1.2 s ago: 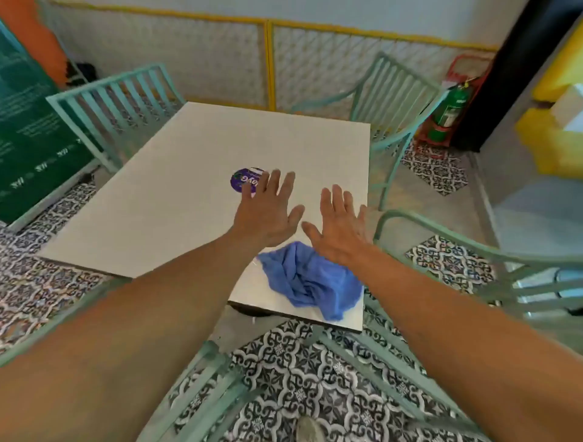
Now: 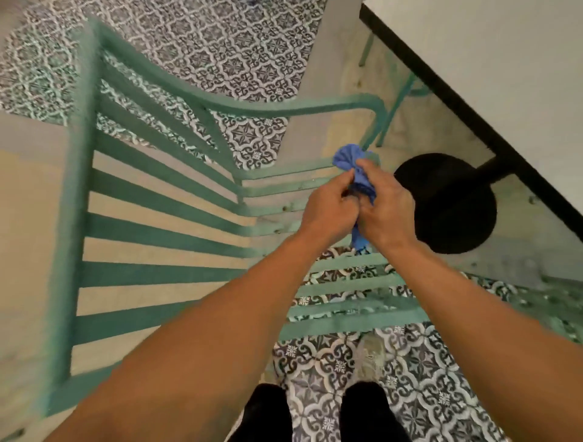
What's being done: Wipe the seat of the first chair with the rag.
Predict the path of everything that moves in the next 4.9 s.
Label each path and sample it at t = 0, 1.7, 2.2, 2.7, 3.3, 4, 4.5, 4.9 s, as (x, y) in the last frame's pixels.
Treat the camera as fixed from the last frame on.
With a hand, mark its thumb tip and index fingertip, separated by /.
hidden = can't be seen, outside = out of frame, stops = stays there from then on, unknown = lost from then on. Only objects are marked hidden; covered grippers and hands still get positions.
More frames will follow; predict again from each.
blue rag: (355, 173) (260, 198) (322, 198) (368, 195) (377, 218) (363, 245) (301, 251) (255, 294)
left hand: (355, 199)/(361, 175) (266, 219)/(260, 202) (269, 213)/(260, 203) stops
right hand: (358, 195)/(358, 163) (260, 204)/(255, 197) (321, 212)/(315, 200) (368, 208)/(371, 199) (380, 222)/(388, 213) (365, 253)/(372, 241) (304, 260)/(301, 250) (265, 312)/(251, 305)

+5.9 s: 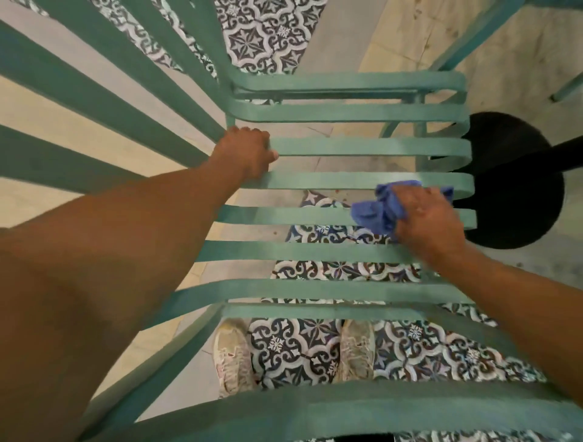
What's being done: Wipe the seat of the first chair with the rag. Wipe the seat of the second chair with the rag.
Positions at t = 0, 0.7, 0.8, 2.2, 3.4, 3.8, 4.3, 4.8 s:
blue rag: (390, 206) (431, 157) (401, 149) (369, 242) hidden hidden hidden hidden
left hand: (273, 146)/(259, 143) (274, 149)/(261, 142) (275, 150)/(262, 142) (338, 220)/(331, 182) unknown
right hand: (405, 221)/(403, 203) (450, 160)/(464, 144) (403, 152)/(425, 135) (371, 254)/(375, 230) unknown

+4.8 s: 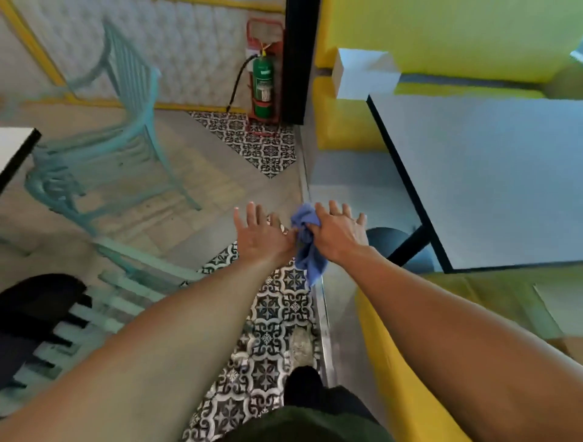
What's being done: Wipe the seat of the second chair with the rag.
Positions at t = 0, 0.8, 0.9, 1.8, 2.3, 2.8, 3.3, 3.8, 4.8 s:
blue rag: (308, 242) (213, 162) (186, 163) (19, 359) (27, 425) (74, 415) (129, 432) (124, 389) (85, 338)
left hand: (293, 226)/(272, 208) (191, 169)/(173, 178) (169, 172)/(150, 185) (121, 370)/(108, 406) (145, 391)/(149, 414) (145, 391)/(150, 414) (156, 394)/(152, 414) (155, 389)/(152, 409) (146, 393)/(155, 407)
right hand: (310, 223)/(317, 204) (215, 157)/(199, 147) (191, 159)/(171, 152) outside (50, 411)/(16, 430) (80, 401)/(69, 422) (156, 413)/(153, 432) (145, 378)/(140, 383) (93, 326)/(81, 329)

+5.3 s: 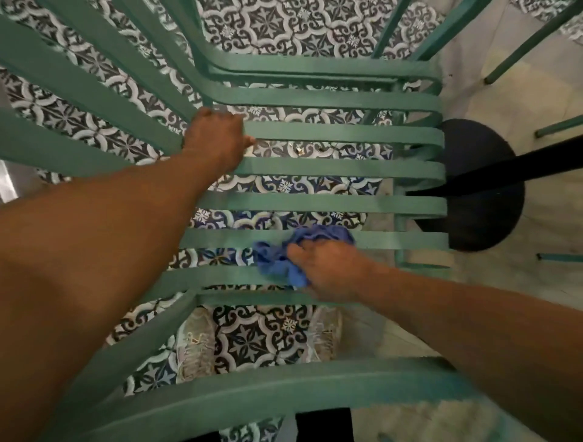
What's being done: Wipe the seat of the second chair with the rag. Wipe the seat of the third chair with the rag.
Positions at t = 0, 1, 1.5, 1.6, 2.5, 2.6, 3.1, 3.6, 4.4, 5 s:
blue rag: (291, 253) (422, 253) (346, 201) (406, 183) (273, 125) (254, 112) (380, 162) (343, 185) hidden hidden
left hand: (254, 133)/(231, 121) (251, 136)/(230, 120) (252, 136)/(230, 126) (253, 137)/(231, 127) (237, 141)/(226, 128) (229, 142)/(222, 136) (254, 144)/(234, 114) (298, 188)/(300, 124) unknown
right hand: (299, 272)/(294, 246) (424, 270)/(428, 259) (361, 220)/(365, 196) (396, 205)/(413, 186) (262, 129)/(266, 101) (231, 119)/(234, 91) (386, 167)/(403, 142) (362, 210)/(378, 152) unknown

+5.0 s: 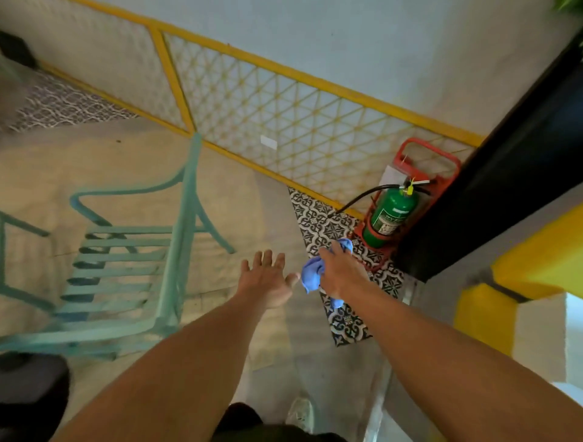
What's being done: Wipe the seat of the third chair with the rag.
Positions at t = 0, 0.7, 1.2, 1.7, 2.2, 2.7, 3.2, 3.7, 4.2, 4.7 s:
blue rag: (318, 272) (288, 145) (246, 107) (156, 104) (61, 178) (73, 274) (98, 317) (75, 318) (165, 313) (169, 296)
left hand: (296, 271)/(280, 249) (268, 144)/(255, 141) (232, 104)/(218, 108) (147, 109)/(135, 124) (72, 184)/(71, 206) (151, 265)/(156, 283) (165, 284)/(176, 294) (163, 284)/(174, 293) (166, 284)/(174, 295) (185, 297)/(188, 312)
right hand: (325, 269)/(324, 251) (296, 136)/(296, 132) (249, 99)/(248, 98) (157, 95)/(151, 99) (59, 172)/(48, 183) (55, 274)/(57, 285) (122, 303)/(102, 320) (77, 307)/(67, 318) (166, 304)/(166, 318) (170, 285)/(169, 299)

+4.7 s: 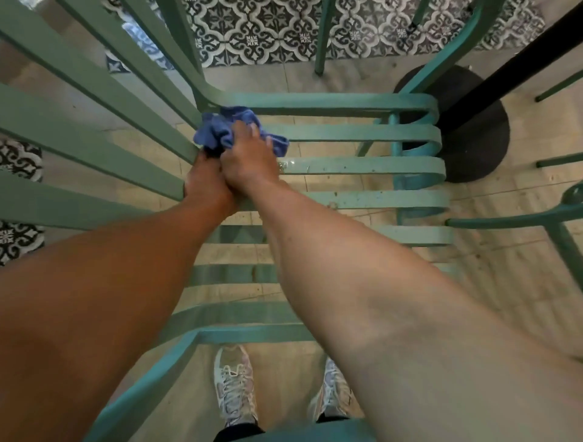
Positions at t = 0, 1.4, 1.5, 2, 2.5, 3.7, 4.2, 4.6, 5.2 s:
blue rag: (231, 129) (265, 204) (333, 208) (229, 253) (297, 259) (353, 215) (359, 208) (294, 184) (288, 197)
left hand: (240, 179)/(233, 155) (242, 175)/(235, 160) (254, 170)/(236, 155) (255, 171)/(235, 157) (254, 170)/(236, 155) (256, 171)/(239, 154) (256, 171)/(239, 155) (246, 185)/(240, 160) (249, 177)/(238, 155)
right hand: (235, 155)/(234, 129) (275, 238)/(265, 211) (349, 243)/(339, 213) (232, 292)/(215, 270) (312, 300)/(284, 284) (385, 199)/(393, 195) (392, 201)/(398, 177) (246, 170)/(238, 140) (265, 201)/(268, 186)

